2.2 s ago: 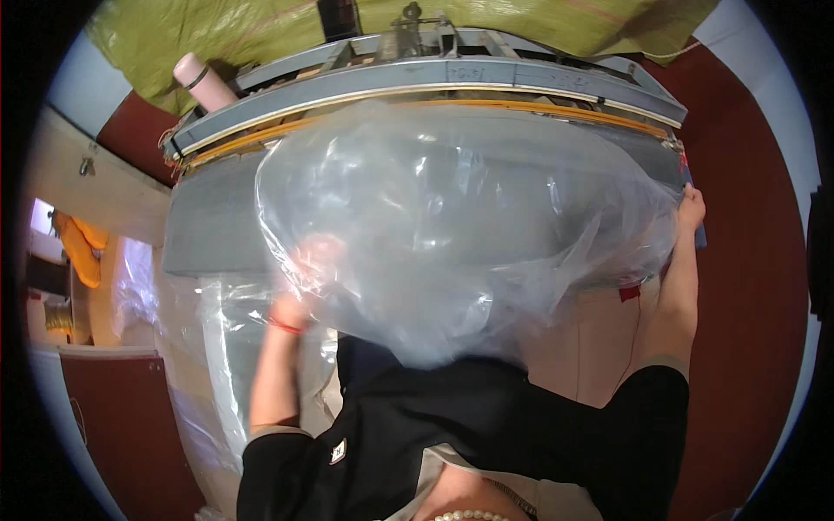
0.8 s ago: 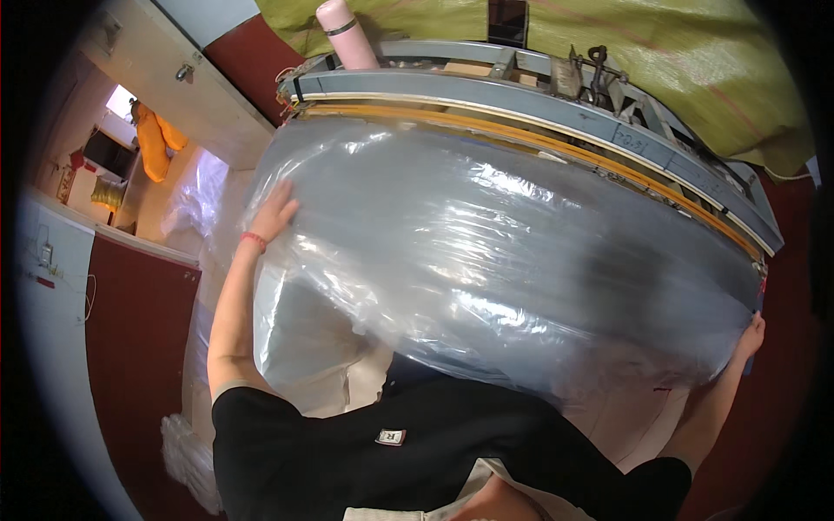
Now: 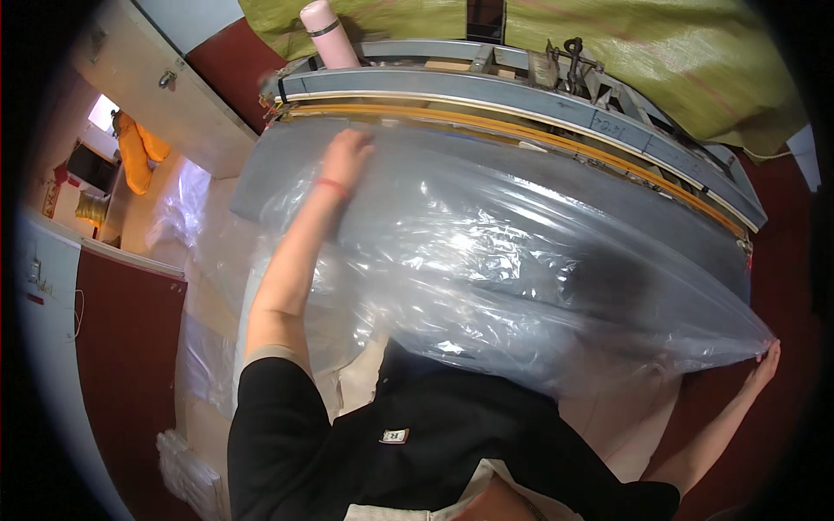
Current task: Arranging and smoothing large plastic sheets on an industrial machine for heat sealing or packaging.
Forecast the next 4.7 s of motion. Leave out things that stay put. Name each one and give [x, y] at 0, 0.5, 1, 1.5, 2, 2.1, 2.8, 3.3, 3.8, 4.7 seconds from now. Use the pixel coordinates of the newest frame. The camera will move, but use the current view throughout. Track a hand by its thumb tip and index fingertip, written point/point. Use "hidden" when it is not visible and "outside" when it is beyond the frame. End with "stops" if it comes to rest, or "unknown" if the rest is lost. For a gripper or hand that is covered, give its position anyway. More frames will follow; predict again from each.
large clear plastic sheet: [476, 260] [532, 258] [541, 244] [541, 253] [468, 265] [458, 275] [482, 312] [547, 282] [599, 303] [519, 357]
left hand: [371, 145]/[367, 138] [310, 120]/[313, 130] [305, 111]/[306, 117] [314, 109]/[314, 109] [328, 167]/[325, 161] [324, 176]/[324, 164] [234, 219]/[243, 214] [280, 143]/[266, 135] [489, 148]/[492, 139] [162, 216]/[162, 205]
right hand: [779, 341]/[774, 336] [746, 248]/[743, 250] [734, 230]/[736, 235] [752, 235]/[749, 235] [576, 147]/[579, 114] [452, 159]/[452, 120] [768, 331]/[765, 332] [748, 325]/[749, 332] [750, 324]/[751, 329] [748, 312]/[750, 319]

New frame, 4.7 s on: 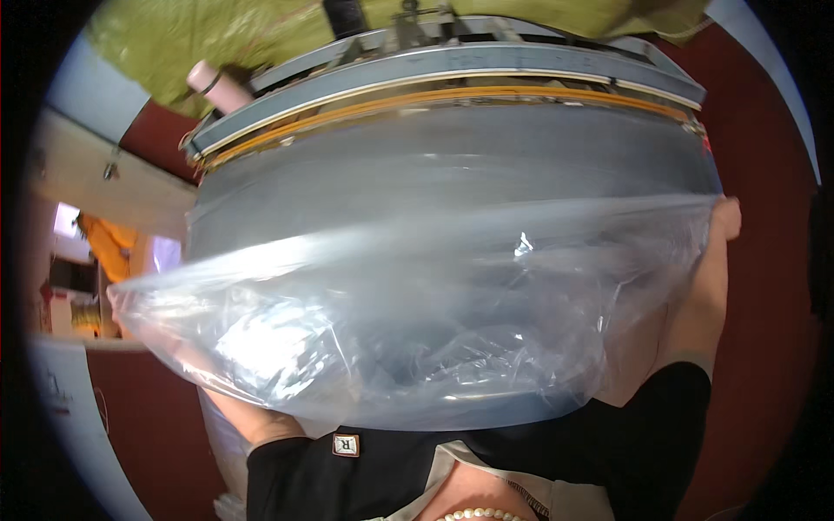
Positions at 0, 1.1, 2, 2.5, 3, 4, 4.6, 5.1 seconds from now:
large clear plastic sheet: [430, 313] [415, 261] [441, 234] [461, 200] [453, 209] [369, 282] [362, 253] [446, 234]
left hand: [132, 290]/[130, 281] [310, 225]/[299, 197] [257, 159]/[257, 159] [236, 152]/[235, 158] [233, 154]/[234, 153] [259, 281]/[261, 280] [115, 227]/[107, 220] [193, 217]/[186, 216]
right hand: [724, 195]/[729, 202] [727, 197]/[731, 205] [769, 191]/[762, 192] [678, 114]/[680, 122] [694, 111]/[689, 116] [399, 156]/[404, 156] [755, 223]/[753, 228] [715, 192]/[720, 198]

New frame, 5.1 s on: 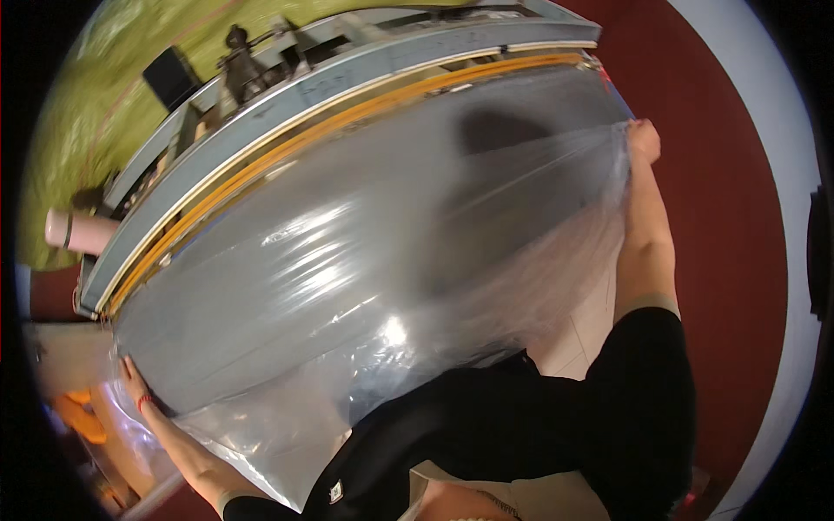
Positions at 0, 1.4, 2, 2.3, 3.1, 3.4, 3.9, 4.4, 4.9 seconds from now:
large clear plastic sheet: [378, 287] [426, 281] [401, 311] [380, 299] [368, 286] [359, 296] [376, 281] [374, 246] [375, 257]
left hand: [126, 358]/[120, 357] [397, 340]/[405, 334] [232, 364]/[261, 346] [326, 426]/[318, 381] [256, 358]/[246, 344] [248, 267]/[231, 246] [164, 252]/[169, 250] [139, 260]/[145, 267] [133, 274]/[138, 266]
right hand: [632, 122]/[638, 125] [636, 118]/[643, 123] [636, 118]/[643, 124] [633, 114]/[640, 119] [635, 116]/[640, 120] [652, 117]/[648, 119] [677, 96]/[666, 96] [557, 55]/[561, 62] [573, 57]/[577, 59]

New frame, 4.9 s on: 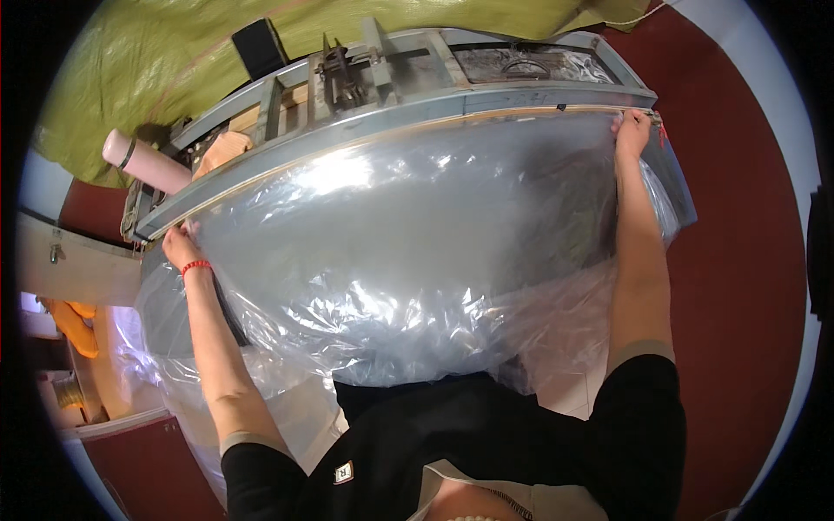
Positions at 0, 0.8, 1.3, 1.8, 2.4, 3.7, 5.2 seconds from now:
large clear plastic sheet: [410, 260] [385, 343] [349, 368] [356, 301] [352, 305] [450, 261] [340, 351]
left hand: [174, 223]/[181, 216] [269, 261]/[270, 262] [276, 270]/[259, 271] [224, 357]/[214, 344] [180, 291]/[159, 278] [603, 338]/[609, 312] [86, 386]/[91, 377]
right hand: [625, 109]/[629, 112] [428, 199]/[421, 149] [290, 277]/[288, 282] [660, 149]/[658, 151] [675, 172]/[679, 175] [666, 166]/[667, 171] [671, 165]/[674, 171]

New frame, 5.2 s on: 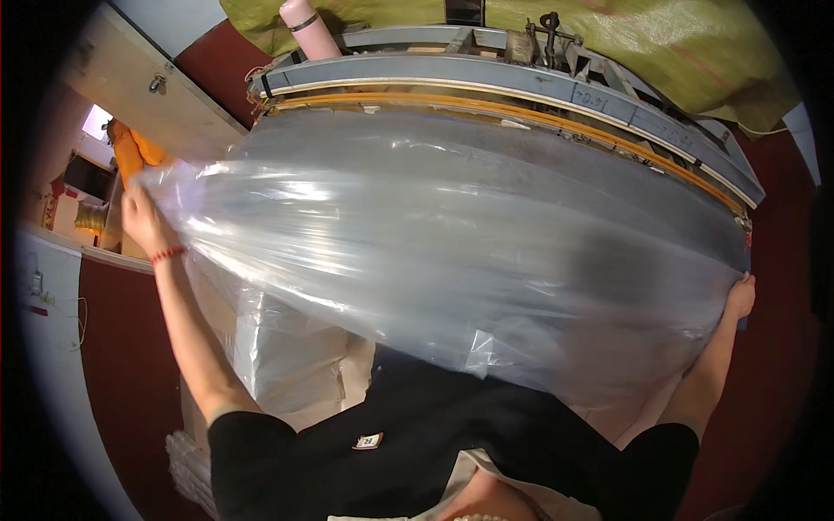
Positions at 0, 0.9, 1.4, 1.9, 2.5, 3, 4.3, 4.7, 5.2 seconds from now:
large clear plastic sheet: [450, 267] [456, 255] [462, 244] [511, 239] [519, 227] [477, 230] [484, 264] [467, 243] [488, 267]
left hand: [136, 182]/[147, 178] [345, 176]/[342, 145] [349, 133]/[346, 122] [300, 109]/[305, 114] [292, 105]/[297, 109] [275, 109]/[273, 108] [298, 261]/[304, 257] [243, 115]/[231, 109] [381, 227]/[381, 209]
right hand: [747, 271]/[747, 278] [748, 276]/[749, 282] [770, 303]/[763, 300] [763, 250]/[762, 248] [745, 217]/[742, 216] [616, 103]/[628, 92] [714, 260]/[716, 266] [714, 262]/[716, 268] [725, 311]/[726, 318]

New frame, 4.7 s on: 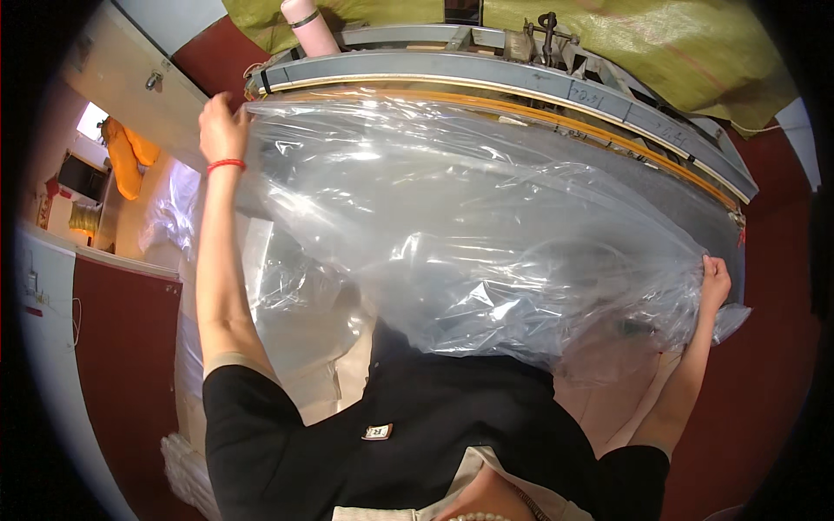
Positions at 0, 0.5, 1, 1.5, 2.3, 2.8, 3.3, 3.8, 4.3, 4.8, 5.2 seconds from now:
large clear plastic sheet: [469, 234] [488, 261] [492, 269] [505, 253] [514, 228] [507, 240] [482, 286] [463, 310] [482, 312] [506, 285] [422, 233]
left hand: [249, 107]/[238, 100] [384, 219]/[384, 202] [426, 154]/[419, 142] [413, 122]/[408, 122] [334, 95]/[333, 99] [355, 124]/[348, 121] [439, 184]/[464, 171] [468, 249]/[488, 244] [327, 219]/[334, 205] [318, 227]/[327, 210] [129, 144]/[120, 143]
right hand: [710, 259]/[712, 265] [721, 307]/[722, 314] [723, 308]/[722, 314] [742, 275]/[739, 275] [710, 180]/[708, 186] [705, 268]/[703, 289] [575, 206]/[578, 173] [478, 172]/[479, 171] [795, 352]/[802, 336] [782, 258]/[780, 250] [753, 267]/[753, 268]

